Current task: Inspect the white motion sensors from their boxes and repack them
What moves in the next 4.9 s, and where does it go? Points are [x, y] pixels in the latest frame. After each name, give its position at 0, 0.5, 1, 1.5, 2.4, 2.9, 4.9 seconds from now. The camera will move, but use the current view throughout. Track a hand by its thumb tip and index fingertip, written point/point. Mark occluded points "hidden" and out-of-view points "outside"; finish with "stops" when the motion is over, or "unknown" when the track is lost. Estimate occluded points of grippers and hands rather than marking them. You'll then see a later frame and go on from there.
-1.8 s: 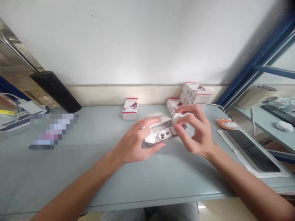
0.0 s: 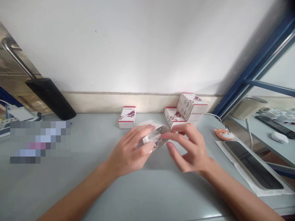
open white and red sensor box: [153, 136] [152, 135] [153, 134] [153, 133] [155, 130] [158, 134] hidden
white motion sensor in plastic bag: hidden [151, 136] [150, 135] [150, 134] [156, 128] hidden [173, 126]
small white mounting bracket: [157, 142] [168, 132] [183, 118] [184, 122] hidden hidden hidden
left hand: [151, 144]/[152, 150] [148, 143]/[147, 151] [146, 143]/[145, 150] [146, 142]/[147, 150] [150, 141]/[153, 125] [150, 143]/[157, 142] unknown
right hand: [170, 143]/[164, 138] [170, 135]/[174, 131] [185, 119]/[182, 118] [184, 120]/[180, 113] [166, 134]/[162, 126] [165, 131]/[163, 127] [186, 112]/[182, 118]

